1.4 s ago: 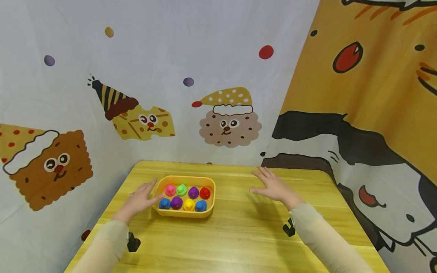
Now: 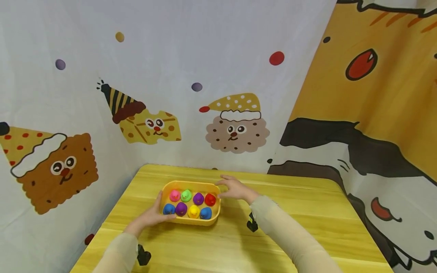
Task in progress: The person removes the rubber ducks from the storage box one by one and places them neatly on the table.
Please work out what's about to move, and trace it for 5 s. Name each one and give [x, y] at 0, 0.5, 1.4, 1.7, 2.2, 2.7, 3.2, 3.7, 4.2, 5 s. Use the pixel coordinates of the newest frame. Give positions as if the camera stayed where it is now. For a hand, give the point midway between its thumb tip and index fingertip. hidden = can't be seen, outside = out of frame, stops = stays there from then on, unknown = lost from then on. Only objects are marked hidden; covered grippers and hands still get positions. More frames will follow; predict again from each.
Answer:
red rubber duck: [210, 200] [210, 200] [210, 200] [210, 200] [210, 199] [211, 195] [212, 189] [215, 190] [221, 190] [229, 190]
right hand: [217, 191] [211, 192] [210, 199] [211, 201] [212, 199] [213, 195] [214, 191] [217, 191] [222, 192] [230, 190]

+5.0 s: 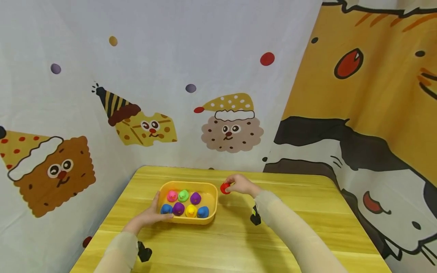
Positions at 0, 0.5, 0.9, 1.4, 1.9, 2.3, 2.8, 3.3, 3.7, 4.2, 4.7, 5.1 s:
red rubber duck: [225, 188] [230, 189] [233, 191] [233, 195] stops
right hand: [226, 189] [230, 189] [233, 192] [233, 197] [233, 199] [232, 200] [233, 199] [233, 192] [225, 189] [209, 194] [202, 202] [201, 209]

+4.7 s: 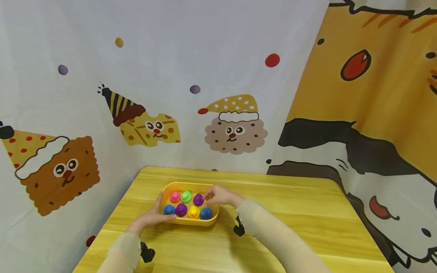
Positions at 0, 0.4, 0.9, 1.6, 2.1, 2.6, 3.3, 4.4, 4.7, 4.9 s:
blue rubber duck: [206, 214] [206, 214] [206, 214] [205, 215] [204, 213] [202, 206] [205, 200] [216, 192] [221, 191] [223, 191]
right hand: [205, 204] [203, 211] [204, 215] [204, 217] [204, 215] [203, 208] [206, 202] [217, 194] [222, 193] [225, 193]

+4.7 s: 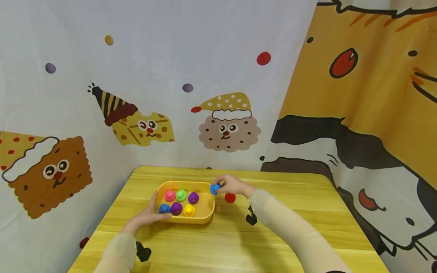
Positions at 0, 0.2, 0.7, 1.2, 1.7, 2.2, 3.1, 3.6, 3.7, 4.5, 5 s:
blue rubber duck: [215, 189] [218, 189] [226, 189] [233, 188] [238, 190] [242, 193] [244, 198] stops
right hand: [216, 191] [219, 190] [227, 191] [235, 190] [240, 191] [244, 195] [247, 199] [246, 200] [246, 200] [236, 190] [213, 190]

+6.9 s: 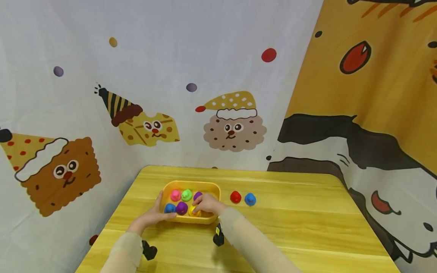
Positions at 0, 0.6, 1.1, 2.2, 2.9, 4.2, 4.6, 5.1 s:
yellow rubber duck: [193, 211] [194, 211] [194, 210] [196, 204] [200, 198] [227, 190] [235, 188] [246, 187]
right hand: [193, 211] [193, 212] [194, 212] [196, 206] [200, 199] [227, 190] [236, 188] [248, 187]

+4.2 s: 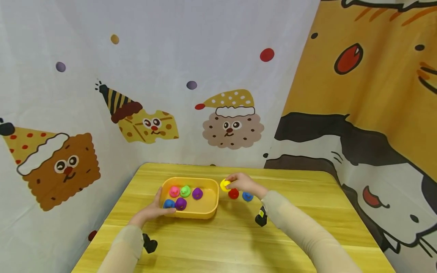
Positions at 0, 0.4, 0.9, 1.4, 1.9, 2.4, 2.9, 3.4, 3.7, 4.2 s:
yellow rubber duck: [225, 186] [233, 183] [244, 183] [251, 184] [257, 187] [261, 192] [263, 195] stops
right hand: [226, 185] [234, 183] [245, 182] [252, 184] [259, 186] [263, 191] [265, 194] stops

